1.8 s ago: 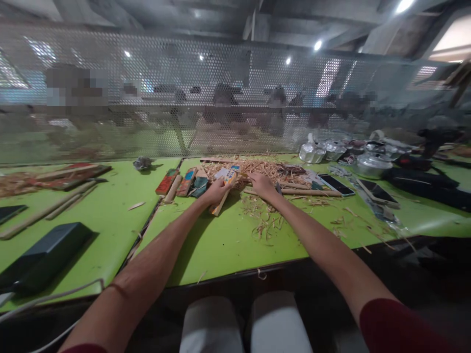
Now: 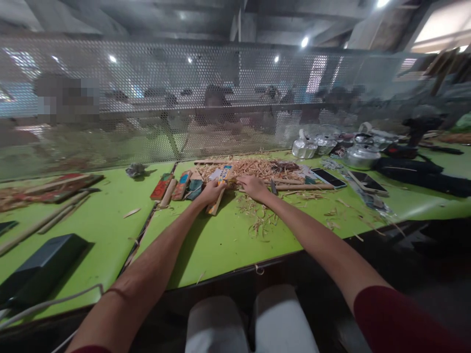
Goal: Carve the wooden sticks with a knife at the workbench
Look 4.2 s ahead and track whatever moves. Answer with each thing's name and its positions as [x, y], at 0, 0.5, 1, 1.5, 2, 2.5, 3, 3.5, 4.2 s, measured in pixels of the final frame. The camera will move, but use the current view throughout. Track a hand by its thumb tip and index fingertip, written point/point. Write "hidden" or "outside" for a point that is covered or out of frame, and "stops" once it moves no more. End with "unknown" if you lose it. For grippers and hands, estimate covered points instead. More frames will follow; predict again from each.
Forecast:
slim carving knife: [240, 182] [239, 180] [251, 168] [244, 175] [244, 176] [244, 177] [247, 175] [263, 164] [249, 174]
left hand: [226, 183]/[220, 189] [226, 184]/[219, 191] [230, 186]/[227, 193] [229, 185]/[225, 192] [236, 187]/[227, 192] [234, 188]/[228, 192] stops
right hand: [239, 181]/[236, 181] [244, 177]/[240, 178] [254, 168]/[252, 171] [242, 176]/[239, 175] unknown

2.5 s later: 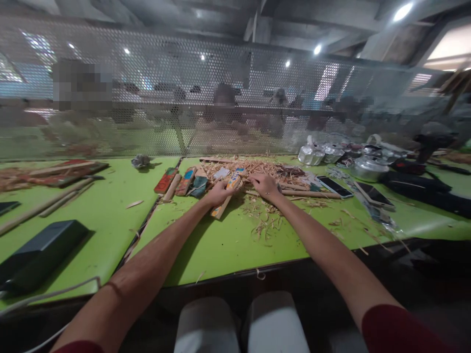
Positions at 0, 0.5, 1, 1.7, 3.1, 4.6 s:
slim carving knife: [249, 178] [252, 177] [269, 167] [255, 176] [259, 174] [271, 168]
right hand: [250, 178]/[247, 177] [250, 178]/[248, 177] [271, 165]/[269, 169] [253, 176]/[249, 174] [257, 174]/[253, 172] [269, 165]/[265, 169]

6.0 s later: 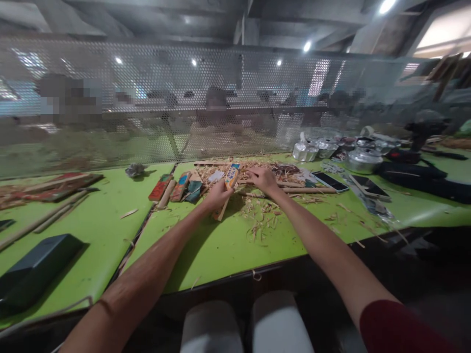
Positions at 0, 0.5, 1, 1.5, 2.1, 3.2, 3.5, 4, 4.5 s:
slim carving knife: hidden [260, 165] [254, 168] [257, 163] [256, 165] [256, 164] [254, 166] [253, 167] [250, 168]

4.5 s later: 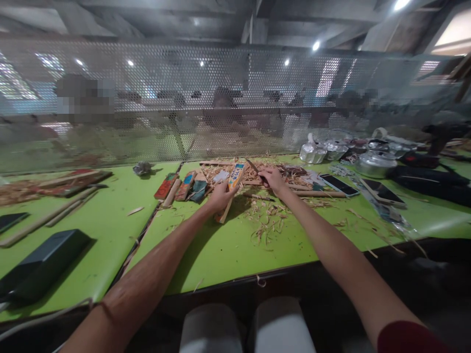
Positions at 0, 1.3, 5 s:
slim carving knife: [256, 170] [254, 177] [250, 183]
right hand: [259, 173]/[258, 177] [252, 177]/[250, 179] [247, 182]/[254, 191]

